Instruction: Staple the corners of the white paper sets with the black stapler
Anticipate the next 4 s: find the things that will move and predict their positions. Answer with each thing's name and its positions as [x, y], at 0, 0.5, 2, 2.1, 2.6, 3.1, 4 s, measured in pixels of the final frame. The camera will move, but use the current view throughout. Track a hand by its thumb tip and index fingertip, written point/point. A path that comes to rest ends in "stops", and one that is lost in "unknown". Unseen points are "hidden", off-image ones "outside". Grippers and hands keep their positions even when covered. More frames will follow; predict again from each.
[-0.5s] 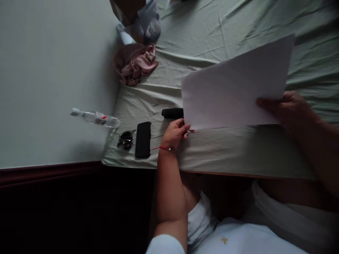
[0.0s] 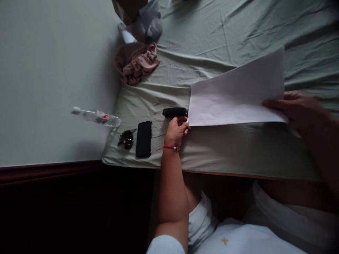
stack of white paper: [238, 96] [236, 92] [238, 91] [237, 87] [232, 95] [230, 94] [229, 97]
left hand: [190, 122]/[186, 119] [172, 116]/[175, 112] [182, 115]/[181, 113] [178, 117]/[180, 115] [175, 120]/[181, 122] [188, 123]/[188, 126] [189, 122]/[184, 131]
right hand: [260, 104]/[266, 105] [256, 103]/[259, 104] [260, 100]/[258, 101] [263, 98]/[261, 99] [262, 102]/[258, 104] [259, 101]/[258, 100] [261, 97]/[260, 98]

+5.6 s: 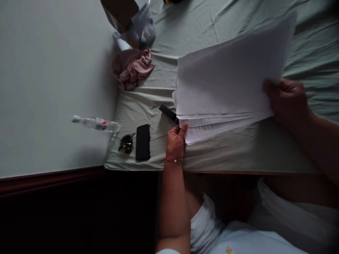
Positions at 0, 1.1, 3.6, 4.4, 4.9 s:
stack of white paper: [230, 83] [230, 84] [227, 95] stops
left hand: [188, 123]/[188, 127] [181, 121]/[182, 128] unknown

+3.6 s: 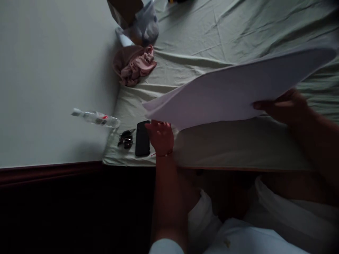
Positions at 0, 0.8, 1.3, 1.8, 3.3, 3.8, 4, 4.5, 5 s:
stack of white paper: [228, 94] [226, 91] [225, 93] [233, 99] [229, 81] [239, 127] [240, 128] [225, 95] [232, 75]
right hand: [250, 108]/[259, 103] [246, 118]/[249, 107] [244, 118]/[247, 104] [243, 116]/[247, 105] [255, 94]/[261, 100] [254, 105]/[247, 106] [253, 102]/[246, 104] [248, 105]/[251, 107] [255, 96]/[256, 93]

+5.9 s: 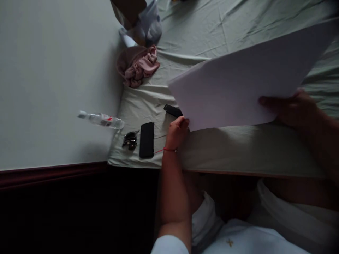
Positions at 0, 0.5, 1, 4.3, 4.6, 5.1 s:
stack of white paper: [238, 86] [238, 94] [237, 99] hidden [260, 57] [255, 87]
black stapler: [173, 111] [173, 111] [173, 111] [183, 113] [185, 112] [181, 112]
left hand: [189, 120]/[187, 126] [190, 121]/[192, 123] [190, 123]/[187, 124] [185, 111]/[181, 107] [182, 110]/[178, 107] [195, 110]/[201, 113]
right hand: [258, 102]/[264, 97] [258, 99]/[262, 103] [258, 109]/[262, 108] unknown

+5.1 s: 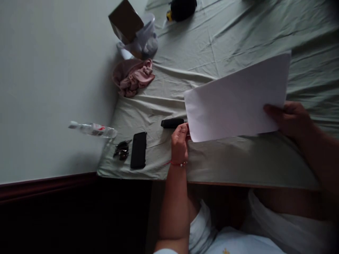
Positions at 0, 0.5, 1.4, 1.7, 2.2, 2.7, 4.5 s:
stack of white paper: [237, 104] [239, 100] [241, 97] [243, 93] [244, 94] [241, 97] [243, 102]
left hand: [184, 124]/[190, 125] [191, 120]/[190, 132] [197, 119]/[196, 127] [204, 128]/[199, 126] [195, 121]/[194, 130] [195, 122]/[190, 131] [192, 123]/[186, 121]
right hand: [265, 108]/[265, 111] [266, 104]/[264, 103] [271, 101]/[265, 104] [275, 99]/[269, 102] [276, 99]/[270, 105] [272, 102]/[267, 108] [261, 121]/[268, 118]

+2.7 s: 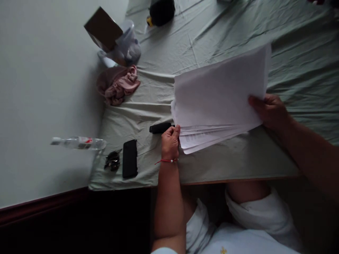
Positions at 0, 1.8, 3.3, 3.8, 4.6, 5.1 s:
stack of white paper: [221, 97] [223, 102] [223, 109] [227, 113] [221, 102] [220, 104]
left hand: [181, 125]/[178, 133] [178, 126]/[173, 125] [185, 136]/[180, 134] [186, 138]/[183, 134] [182, 130]/[180, 133] [179, 131]/[177, 130]
right hand: [249, 99]/[248, 104] [242, 118]/[249, 114] [238, 121]/[244, 111] [238, 120]/[246, 113] [242, 114]/[244, 115] [241, 118]/[246, 116]

